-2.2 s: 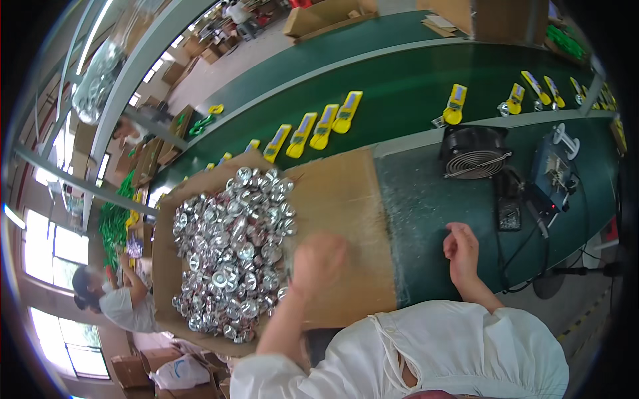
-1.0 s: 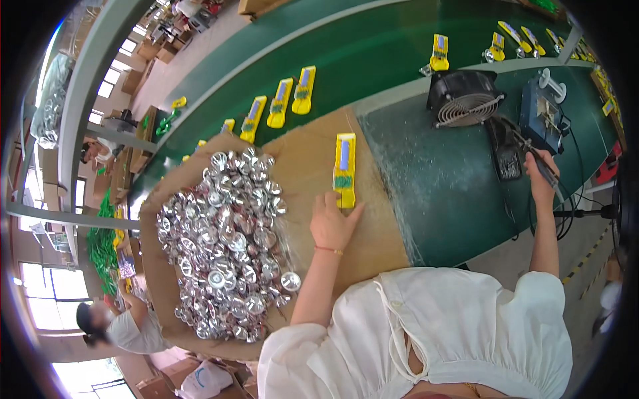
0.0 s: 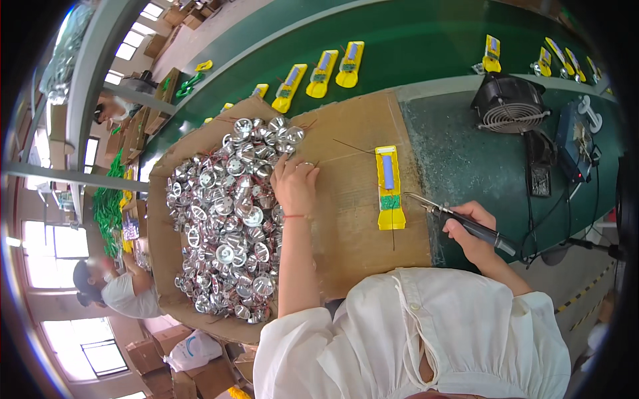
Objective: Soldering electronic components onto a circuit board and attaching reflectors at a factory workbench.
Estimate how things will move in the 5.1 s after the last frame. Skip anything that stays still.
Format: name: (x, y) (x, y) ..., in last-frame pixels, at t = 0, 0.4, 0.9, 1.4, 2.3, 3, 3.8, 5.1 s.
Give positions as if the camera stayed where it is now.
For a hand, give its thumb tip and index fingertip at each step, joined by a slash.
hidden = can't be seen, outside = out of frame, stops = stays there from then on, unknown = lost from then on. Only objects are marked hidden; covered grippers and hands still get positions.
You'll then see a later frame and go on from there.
soldering iron: (471, 225) (463, 229) (461, 231) (463, 228) (456, 226) (464, 223) (490, 201) (472, 212)
yellow housing with circuit board: (388, 187) (388, 187) (388, 187) (388, 187) (388, 187) (392, 181) (432, 56) (432, 56)
yellow housing with circuit board: (349, 64) (349, 64) (349, 64) (349, 64) (349, 64) (349, 64) (375, 52) (382, 170)
silver reflector with wires: (298, 172) (379, 226) hidden hidden hidden hidden (417, 75) (417, 75)
left hand: (316, 169)/(310, 165) (381, 213)/(378, 214) (386, 212)/(381, 215) (388, 212)/(382, 215) (385, 207)/(378, 214) (384, 207)/(378, 213) (379, 83)/(367, 74) (355, 172)/(352, 175)
right hand: (448, 219)/(450, 212) (439, 226)/(444, 219) (437, 227)/(444, 225) (445, 222)/(449, 219) (434, 222)/(438, 219) (443, 218)/(447, 216) (472, 193)/(475, 192) (449, 205)/(453, 201)

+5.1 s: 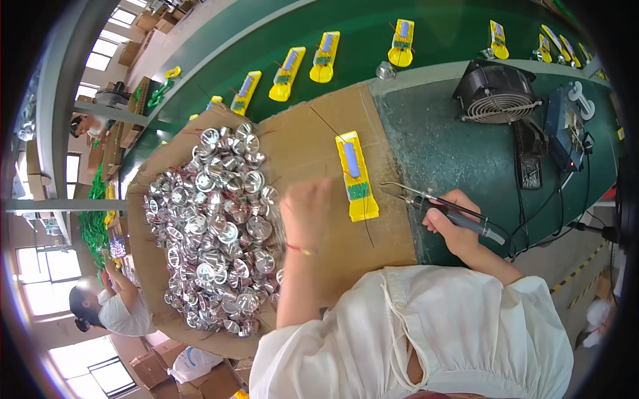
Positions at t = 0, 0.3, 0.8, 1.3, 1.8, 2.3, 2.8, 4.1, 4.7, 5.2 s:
soldering iron: (454, 216) (444, 222) (433, 219) (436, 214) (440, 208) (464, 204) (476, 203) (458, 213) (442, 216) (439, 215)
yellow housing with circuit board: (355, 176) (355, 176) (355, 176) (355, 176) (355, 176) (356, 174) (395, 41) stops
yellow housing with circuit board: (287, 74) (287, 74) (287, 74) (287, 74) (287, 74) (287, 74) (308, 60) (350, 171) stops
silver reflector with wires: hidden hidden hidden hidden hidden (357, 229) (384, 64) stops
silver reflector with wires: hidden hidden hidden hidden hidden hidden hidden (245, 133) (345, 229) hidden
left hand: (325, 182)/(323, 185) (348, 208)/(346, 210) (356, 206)/(353, 207) (356, 205)/(353, 207) (355, 207)/(354, 209) (348, 206)/(346, 206) (328, 60)/(319, 63) (268, 133)/(267, 130) (346, 203)/(347, 205) (348, 201)/(349, 205)
right hand: (430, 208)/(434, 204) (414, 215)/(419, 211) (408, 213)/(413, 209) (411, 208)/(415, 204) (413, 199)/(415, 197) (442, 191)/(444, 191) (456, 187)/(458, 189) (435, 201)/(436, 201) (413, 208)/(418, 204) (412, 208)/(415, 203)

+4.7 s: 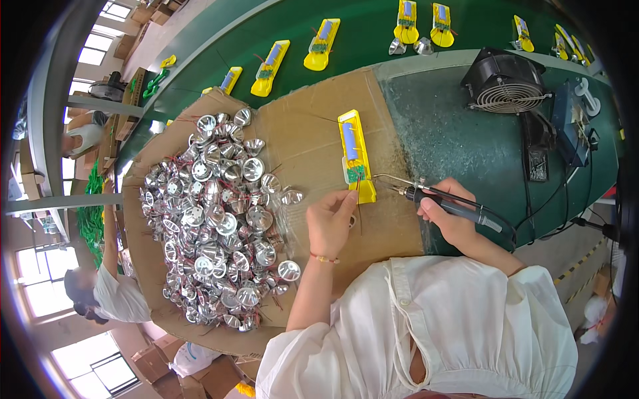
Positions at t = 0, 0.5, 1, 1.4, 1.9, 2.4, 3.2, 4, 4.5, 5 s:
soldering iron: (452, 206) (450, 206) (445, 203) (450, 203) (442, 200) (440, 200) (476, 197) (481, 191) (477, 206) (481, 205)
yellow housing with circuit board: (355, 157) (355, 157) (355, 157) (355, 157) (355, 157) (355, 157) (366, 153) (406, 33) stops
yellow housing with circuit board: (270, 68) (270, 68) (270, 68) (270, 68) (270, 68) (270, 68) (270, 68) (349, 107) (353, 143) (353, 143)
silver reflector with wires: (351, 219) hidden hidden hidden hidden hidden (380, 202) (372, 53) stops
left hand: (353, 192)/(353, 193) (355, 190)/(356, 194) (356, 188)/(355, 193) (356, 188)/(356, 193) (355, 188)/(354, 194) (354, 187)/(354, 193) (351, 187)/(352, 191) (344, 137)/(337, 144) (269, 161)/(267, 162) (275, 159)/(274, 161)
right hand: (424, 198)/(428, 193) (422, 198)/(425, 193) (417, 196)/(422, 191) (423, 194)/(427, 191) (417, 191)/(420, 189) (412, 191)/(417, 189) (455, 183)/(455, 182) (463, 177)/(463, 177) (455, 191)/(457, 190) (456, 189)/(458, 187)

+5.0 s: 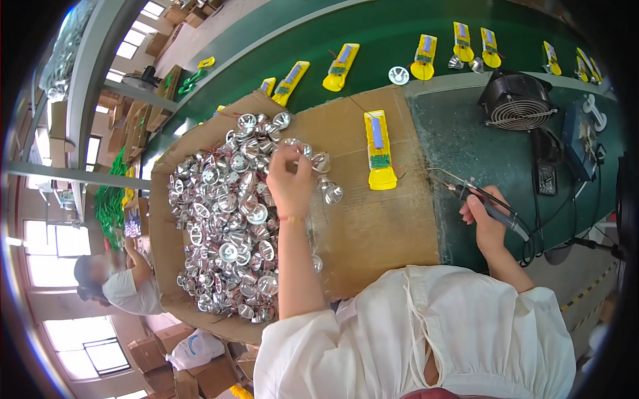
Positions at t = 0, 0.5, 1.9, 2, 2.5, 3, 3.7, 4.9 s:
soldering iron: (492, 210) (458, 197) (450, 191) (449, 190) (449, 185) (478, 200) (482, 202) (474, 215)
silver reflector with wires: (298, 152) hidden hidden hidden hidden (373, 195) (413, 72) (413, 72)
left hand: (307, 159)/(306, 161) (373, 177)/(367, 180) (374, 176)/(370, 179) (374, 176)/(371, 178) (373, 175)/(370, 180) (366, 175)/(363, 177) (347, 79)/(344, 81) (363, 192)/(361, 194)
right hand: (470, 195)/(471, 193) (433, 187)/(437, 184) (424, 181)/(427, 178) (424, 179)/(426, 177) (425, 175)/(427, 176) (457, 188)/(458, 188) (459, 190)/(462, 190) (450, 203)/(453, 201)

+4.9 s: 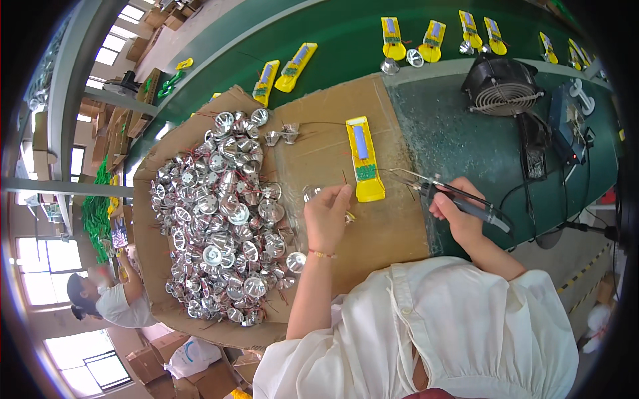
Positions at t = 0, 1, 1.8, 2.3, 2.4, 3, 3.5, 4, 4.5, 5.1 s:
soldering iron: (463, 203) (439, 195) (444, 201) (448, 198) (453, 198) (477, 194) (477, 190) (476, 190) (464, 202) (444, 201)
yellow housing with circuit board: (364, 160) (364, 160) (364, 160) (364, 160) (364, 160) (371, 137) (388, 43) stops
yellow housing with circuit board: (296, 67) (296, 67) (296, 67) (296, 67) (296, 67) (296, 67) (321, 55) (361, 160) stops
silver reflector with wires: (348, 216) hidden hidden hidden hidden (386, 192) (367, 66) stops
left hand: (347, 185)/(346, 187) (358, 188)/(356, 194) (363, 187)/(360, 188) (365, 186)/(362, 189) (364, 186)/(360, 189) (365, 171)/(366, 177) (326, 80)/(315, 59) (307, 145)/(295, 134) (347, 183)/(345, 185) (363, 185)/(360, 188)
right hand: (437, 192)/(440, 190) (413, 187)/(417, 187) (418, 193)/(422, 190) (423, 187)/(426, 187) (428, 186)/(431, 186) (457, 181)/(459, 181) (457, 178)/(459, 178) (455, 178)/(457, 178) (437, 190)/(440, 188) (417, 193)/(420, 190)

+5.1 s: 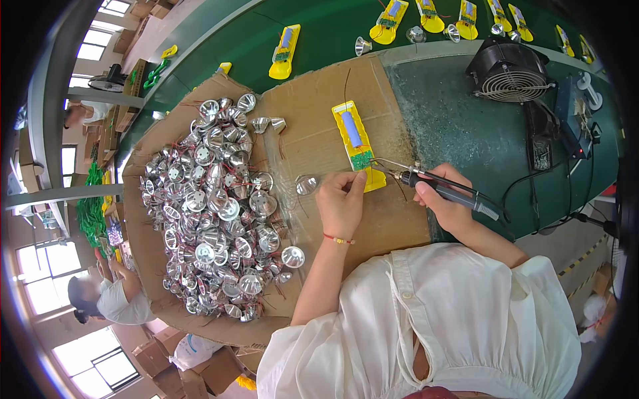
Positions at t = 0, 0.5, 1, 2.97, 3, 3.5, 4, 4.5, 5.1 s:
soldering iron: (447, 193) (451, 188) (444, 184) (480, 172) (481, 173) (480, 191) (475, 188) (469, 183) (467, 189)
yellow housing with circuit board: (285, 52) (285, 52) (285, 52) (346, 125) (347, 134) (350, 150) stops
silver reflector with wires: (261, 125) (261, 125) (261, 125) (261, 125) (261, 125) (261, 125) (264, 121) (326, 174) hidden
left hand: (361, 173)/(357, 175) (362, 170)/(357, 175) (359, 172)/(356, 176) (364, 151)/(345, 118) (367, 161)/(342, 126) (281, 144)/(284, 138) (273, 130)/(266, 131) (306, 190)/(302, 190) (342, 175)/(338, 168)
right hand: (419, 183)/(422, 179) (423, 178)/(426, 176) (416, 177)/(419, 174) (458, 157)/(457, 158) (458, 157)/(458, 158) (458, 174)/(458, 175) (451, 173)/(452, 172) (444, 170)/(445, 169) (442, 177)/(442, 174)

